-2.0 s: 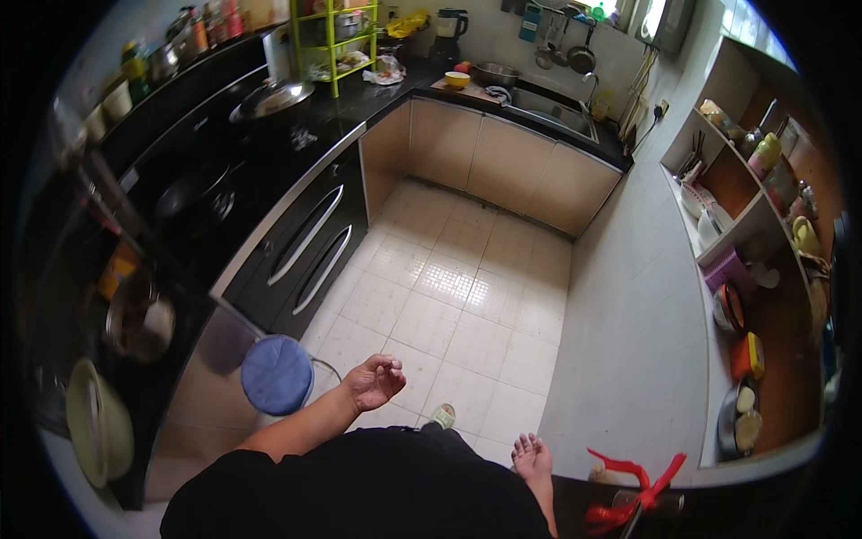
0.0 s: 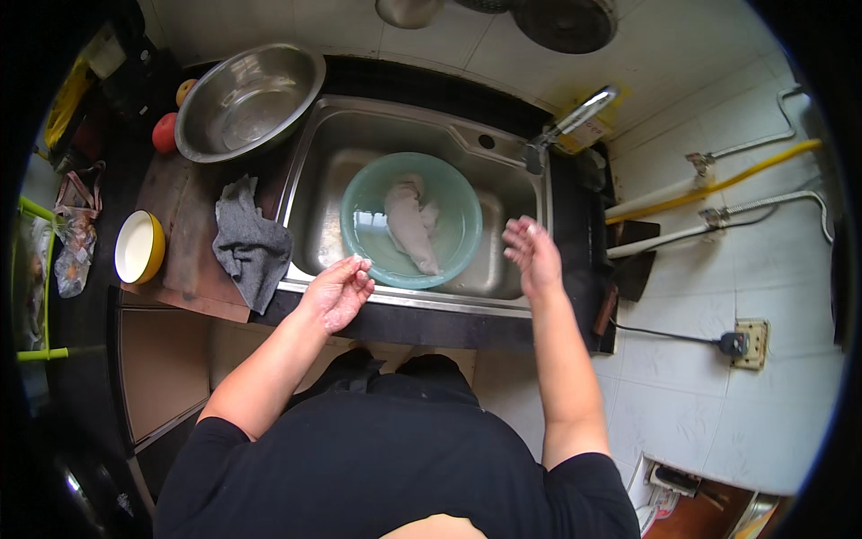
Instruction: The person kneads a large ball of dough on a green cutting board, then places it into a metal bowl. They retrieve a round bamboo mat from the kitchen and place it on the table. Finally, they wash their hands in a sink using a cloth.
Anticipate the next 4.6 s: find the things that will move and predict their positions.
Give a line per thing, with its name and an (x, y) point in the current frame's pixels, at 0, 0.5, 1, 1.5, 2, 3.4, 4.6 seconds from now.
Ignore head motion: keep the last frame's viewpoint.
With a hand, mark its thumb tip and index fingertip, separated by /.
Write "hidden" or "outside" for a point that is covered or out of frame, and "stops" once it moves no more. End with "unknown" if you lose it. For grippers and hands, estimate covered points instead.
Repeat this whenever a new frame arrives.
left hand: (353, 257)/(358, 260) (360, 241)/(366, 245) (376, 215)/(391, 214) (380, 211)/(396, 208) (383, 203)/(393, 202) (422, 201)/(429, 205) (383, 196)/(394, 199)
right hand: (532, 228)/(523, 219) (489, 193)/(502, 173) (390, 217)/(387, 213) (406, 208)/(392, 211) (391, 211)/(380, 211) (421, 208)/(418, 222) (389, 207)/(390, 194)

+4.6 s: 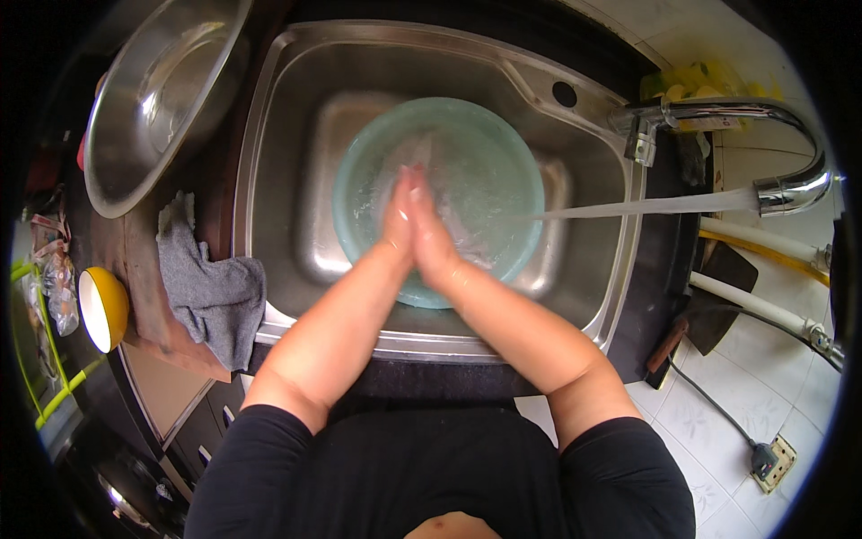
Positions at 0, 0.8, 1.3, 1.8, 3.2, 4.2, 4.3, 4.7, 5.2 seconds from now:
white dishcloth: (438, 199) (408, 195) (424, 204) (456, 222) (450, 236) (662, 244) stops
left hand: (400, 168)/(419, 165) (410, 182)/(425, 170) (421, 224)/(382, 177) (456, 234)/(457, 207) (430, 160)/(458, 176) (395, 205)/(405, 209) (386, 206)/(396, 210) (379, 195)/(397, 197) (382, 184)/(409, 180)
right hand: (408, 199)/(411, 168) (389, 237)/(382, 219) (463, 230)/(463, 204) (503, 199)/(456, 210) (458, 211)/(457, 201) (653, 276)/(648, 266) (623, 250)/(625, 234) (556, 166)/(545, 157) (426, 200)/(398, 197)

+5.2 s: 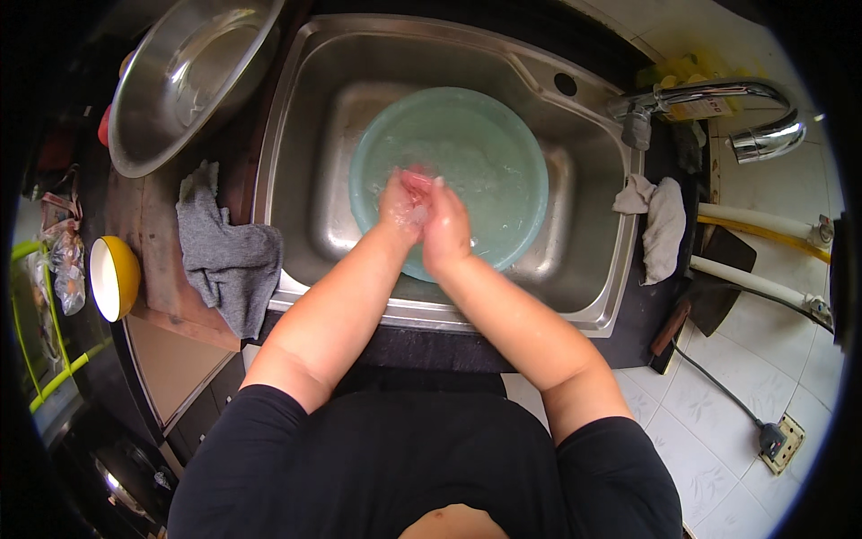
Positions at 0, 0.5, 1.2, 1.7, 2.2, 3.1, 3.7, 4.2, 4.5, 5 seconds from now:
left hand: (395, 167)/(420, 165) (416, 167)/(431, 172) (414, 174)/(429, 174) (405, 168)/(438, 167) (401, 162)/(430, 160) (408, 158)/(419, 153) (441, 170)/(455, 179) (450, 174)/(465, 176) stops
right hand: (438, 179)/(411, 177) (429, 177)/(417, 177) (419, 177)/(419, 170) (414, 179)/(420, 160) (449, 154)/(439, 157) (412, 214)/(403, 196) (442, 179)/(434, 177) (448, 173)/(445, 171) stops

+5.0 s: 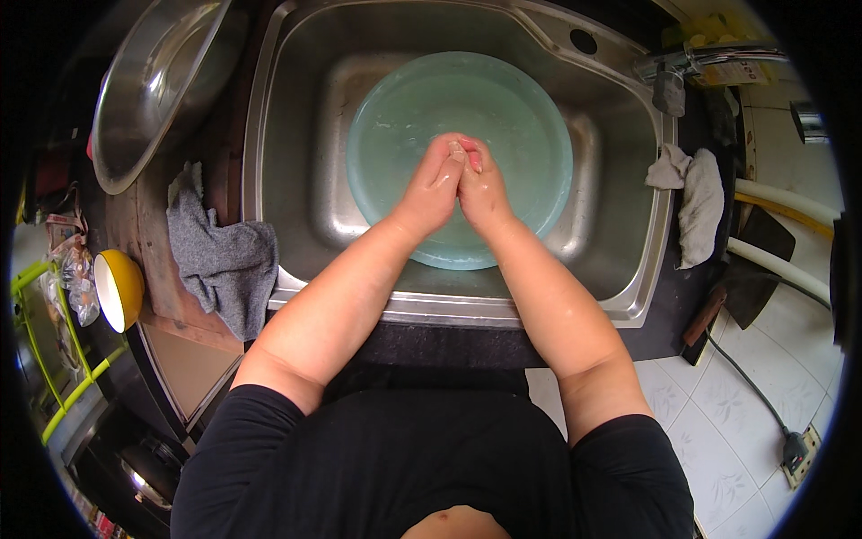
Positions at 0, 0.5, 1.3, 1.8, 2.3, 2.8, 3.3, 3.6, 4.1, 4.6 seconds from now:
left hand: (455, 148)/(471, 150) (450, 150)/(466, 150) (461, 144)/(481, 138) (459, 145)/(475, 140) (419, 132)/(435, 135) (396, 145)/(426, 136) (403, 128)/(431, 116) (425, 143)/(449, 139) (406, 133)/(459, 131) (405, 130)/(445, 131)
right hand: (452, 149)/(452, 144) (449, 153)/(449, 147) (462, 136)/(446, 139) (454, 141)/(444, 142) (437, 160)/(443, 147) (464, 132)/(437, 144) (421, 139)/(427, 123) (433, 136)/(433, 132) (474, 132)/(474, 126) (445, 117)/(445, 144)

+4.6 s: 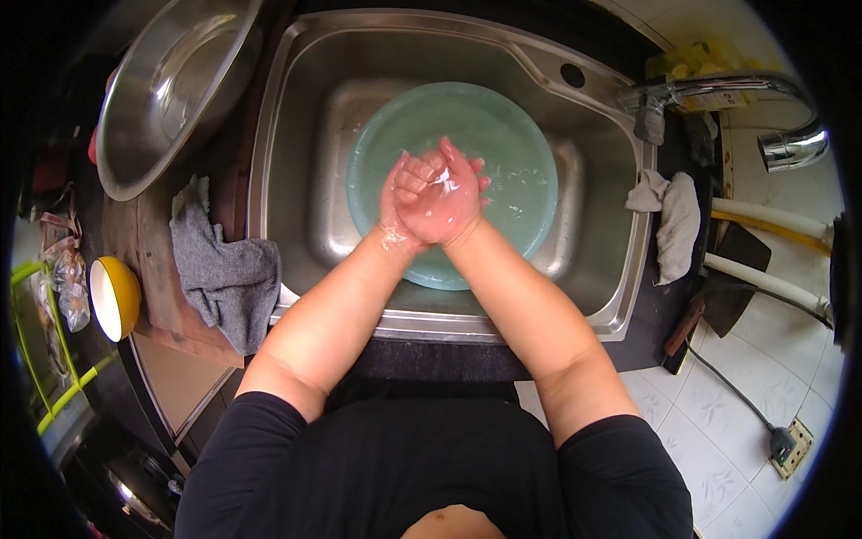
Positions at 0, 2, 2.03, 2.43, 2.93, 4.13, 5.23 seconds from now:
left hand: (402, 156)/(439, 158) (465, 188)/(461, 194) (468, 193)/(463, 196) (465, 200)/(465, 194) (446, 180)/(454, 189) (455, 176)/(480, 174) (457, 187)/(461, 175)
right hand: (442, 145)/(441, 172) (427, 251)/(451, 183) (432, 249)/(454, 183) (440, 247)/(456, 186) (437, 248)/(434, 199) (410, 252)/(433, 182) (432, 254)/(415, 209)

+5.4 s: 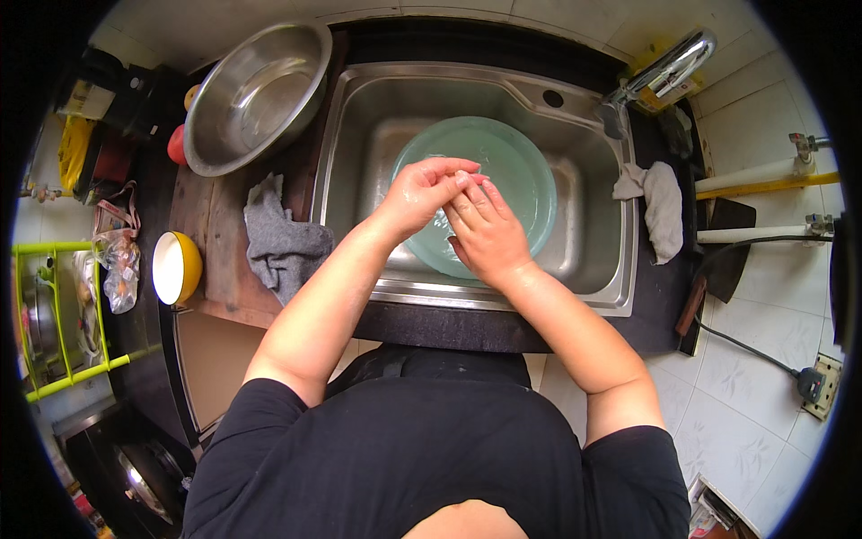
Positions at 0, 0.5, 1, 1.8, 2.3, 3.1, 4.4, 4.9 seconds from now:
left hand: (467, 174)/(475, 172) (476, 190)/(490, 189) (425, 146)/(436, 177) (418, 180)/(449, 181) (420, 173)/(439, 177) (425, 192)/(439, 198) (397, 187)/(426, 193) (399, 196)/(430, 189)
right hand: (460, 226)/(447, 193) (458, 230)/(458, 204) (441, 212)/(437, 191) (464, 182)/(447, 189) (438, 188)/(437, 180) (486, 205)/(488, 200) (478, 211)/(479, 192) (418, 218)/(416, 205)

